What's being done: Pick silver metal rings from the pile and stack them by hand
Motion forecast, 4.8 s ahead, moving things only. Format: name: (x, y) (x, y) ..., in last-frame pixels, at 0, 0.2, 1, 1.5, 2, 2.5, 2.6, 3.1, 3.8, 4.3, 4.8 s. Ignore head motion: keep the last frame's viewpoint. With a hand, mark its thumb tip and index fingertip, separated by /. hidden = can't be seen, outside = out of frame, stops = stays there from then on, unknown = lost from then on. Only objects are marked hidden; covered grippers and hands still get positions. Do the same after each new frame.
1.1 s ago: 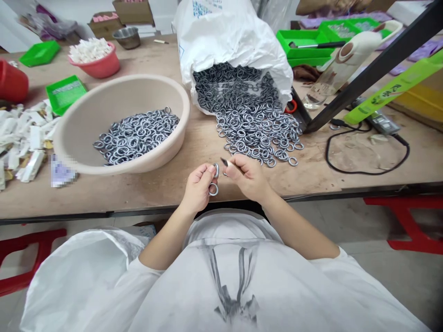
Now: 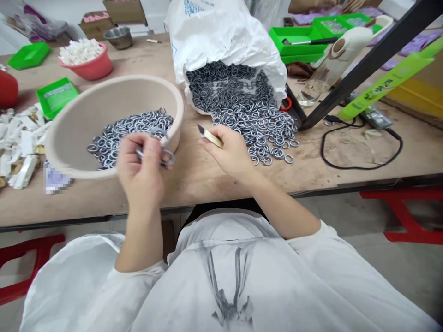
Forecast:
small knife with cream handle: (210, 136) (166, 117) (227, 135) (228, 156) (222, 167) (217, 174) (216, 175) (206, 146) (212, 164) (208, 180) (219, 157)
bunch of silver metal rings: hidden hidden (213, 147) (212, 161) (212, 173) (211, 172) (210, 172) (195, 177) (203, 173) (200, 177) (206, 185)
left hand: (160, 141)/(157, 143) (138, 131)/(126, 118) (215, 160)/(216, 147) (213, 159)/(212, 164) (215, 165)/(214, 181) (213, 166)/(211, 181) (214, 168)/(211, 180) (197, 174)/(200, 185) (202, 165)/(205, 176) (200, 164)/(199, 181) (204, 170)/(204, 188)
right hand: (199, 141)/(200, 142) (162, 126)/(163, 120) (223, 141)/(224, 134) (218, 159)/(220, 160) (211, 173)/(213, 167) (211, 177)/(220, 186) (209, 178)/(220, 188) (201, 150)/(208, 149) (202, 169)/(204, 168) (201, 183)/(216, 188) (213, 161)/(224, 173)

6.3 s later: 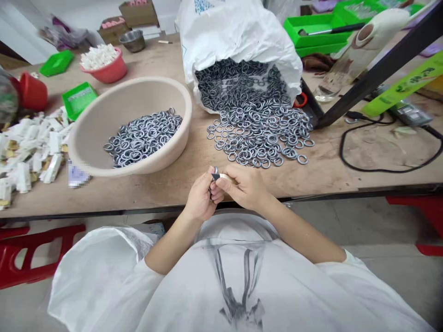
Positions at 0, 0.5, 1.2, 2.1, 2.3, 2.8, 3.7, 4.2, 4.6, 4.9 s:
small knife with cream handle: (221, 176) (220, 177) (222, 136) (225, 167) (226, 169) (218, 179) (219, 143) (222, 169) (228, 172) (228, 174)
bunch of silver metal rings: (213, 182) (213, 182) (197, 180) (215, 186) (213, 181) (211, 181) (200, 179) (210, 184) (218, 191) (214, 188)
left hand: (213, 163)/(211, 188) (217, 166)/(211, 189) (201, 166)/(204, 164) (219, 167)/(217, 182) (217, 166)/(214, 182) (213, 164)/(211, 182) (203, 167)/(207, 174) (209, 162)/(214, 171) (221, 170)/(220, 183) (218, 167)/(216, 186)
right hand: (217, 179)/(230, 187) (216, 180)/(230, 190) (219, 141)/(221, 143) (213, 171)/(216, 169) (216, 173)/(223, 176) (211, 183)/(228, 189) (219, 147)/(222, 143) (213, 170)/(214, 170) (216, 178)/(215, 171) (221, 177)/(227, 182)

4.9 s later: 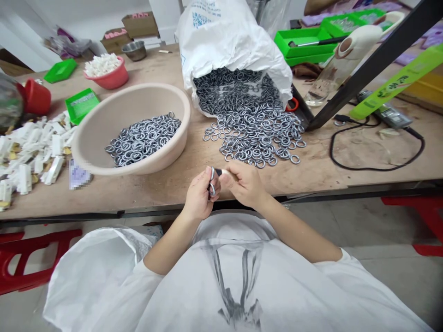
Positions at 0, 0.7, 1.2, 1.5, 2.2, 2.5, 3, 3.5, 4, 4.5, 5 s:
small knife with cream handle: (224, 172) (216, 179) (221, 150) (207, 134) (225, 158) (228, 162) (224, 170) (219, 177) (207, 149) (221, 157) (221, 169)
bunch of silver metal rings: (211, 185) (211, 186) (205, 188) (196, 180) (210, 175) (214, 175) (211, 180) (210, 183) (196, 182) (211, 177) (207, 183)
left hand: (214, 165)/(213, 184) (211, 167)/(211, 184) (205, 170)/(205, 189) (199, 167)/(203, 169) (212, 162)/(212, 170) (218, 165)/(215, 175) (218, 167)/(212, 179) (217, 172)/(212, 185) (201, 171)/(202, 169) (211, 165)/(213, 172) (212, 165)/(211, 180)
right hand: (217, 174)/(223, 180) (211, 182)/(228, 190) (216, 148)/(226, 160) (205, 138)/(209, 132) (212, 154)/(213, 163) (214, 164)/(210, 162) (218, 172)/(228, 179) (214, 177)/(232, 184) (211, 149)/(213, 148) (212, 160)/(216, 169) (211, 169)/(222, 177)

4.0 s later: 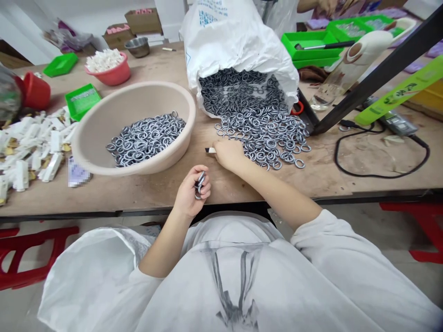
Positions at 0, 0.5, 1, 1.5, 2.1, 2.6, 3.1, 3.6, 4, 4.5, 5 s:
small knife with cream handle: (210, 150) (226, 159) (226, 171) (221, 169) (217, 142) (226, 167) (231, 165) (220, 181) (225, 162) (221, 145) (215, 150)
bunch of silver metal rings: (199, 184) (215, 180) (212, 185) (215, 190) (195, 182) (218, 184) (214, 187) (212, 191) (214, 193) (204, 189) (198, 184)
left hand: (205, 173)/(206, 171) (216, 167)/(216, 174) (217, 167)/(215, 183) (221, 174)/(218, 190) (198, 166)/(202, 169) (218, 168)/(218, 173) (219, 169)/(213, 182) (217, 170)/(212, 181) (221, 177)/(214, 190) (204, 169)/(205, 185) (198, 165)/(200, 169)
right hand: (214, 150)/(216, 149) (217, 162)/(220, 171) (217, 171)/(227, 179) (219, 173)/(234, 184) (220, 144)/(222, 144) (218, 164)/(217, 165) (221, 168)/(221, 176) (219, 185)/(230, 192) (223, 165)/(229, 175) (220, 147)/(224, 145) (213, 154)/(215, 151)

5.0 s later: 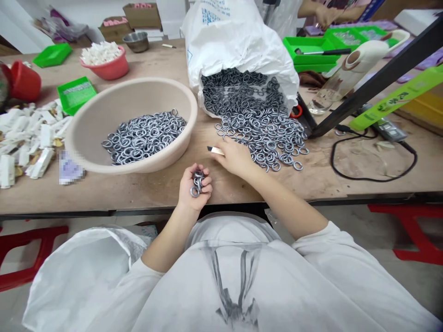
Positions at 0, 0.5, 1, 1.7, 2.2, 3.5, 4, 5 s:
small knife with cream handle: (215, 150) (201, 164) (213, 163) (228, 175) (229, 169) (264, 158) (277, 154) (256, 163)
bunch of silver metal rings: (197, 184) (174, 187) (189, 193) (212, 195) (216, 196) (142, 116) hidden hidden
silver metal ring: hidden (192, 177) (206, 169) (216, 176) hidden hidden hidden hidden
left hand: (198, 165)/(200, 169) (161, 169)/(170, 170) (186, 164)/(189, 174) (219, 172)/(217, 183) (222, 173)/(221, 183) (144, 114)/(149, 108) (188, 120)/(191, 115) (231, 136)/(230, 129)
right hand: (213, 153)/(215, 151) (199, 169)/(202, 168) (202, 170)/(205, 173) (217, 178)/(215, 176) (220, 172)/(221, 178) (253, 151)/(260, 168) (269, 146)/(268, 162) (247, 161)/(253, 170)

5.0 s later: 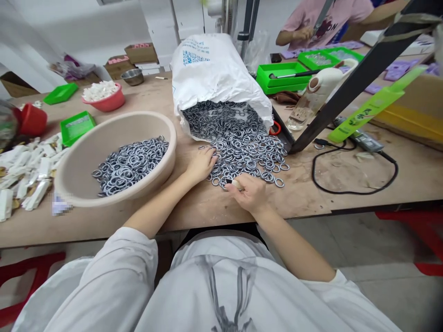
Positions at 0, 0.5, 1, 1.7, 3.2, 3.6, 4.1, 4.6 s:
small knife with cream handle: (235, 184) (239, 183) (227, 186) (213, 204) (207, 191) (206, 184) (210, 192) (202, 205)
bunch of silver metal rings: hidden (196, 168) (204, 187) (202, 204) (191, 208) (179, 201) (198, 204) (195, 204)
left hand: (216, 157)/(216, 150) (199, 171)/(199, 166) (204, 188)/(206, 184) (205, 204)/(204, 213) (191, 198)/(193, 213) (178, 191)/(183, 192) (198, 196)/(201, 210) (196, 196)/(193, 216)
right hand: (226, 184)/(235, 190) (229, 182)/(238, 189) (213, 191)/(217, 185) (202, 213)/(201, 202) (205, 192)/(218, 202) (213, 186)/(211, 185) (196, 197)/(203, 198) (199, 208)/(208, 213)

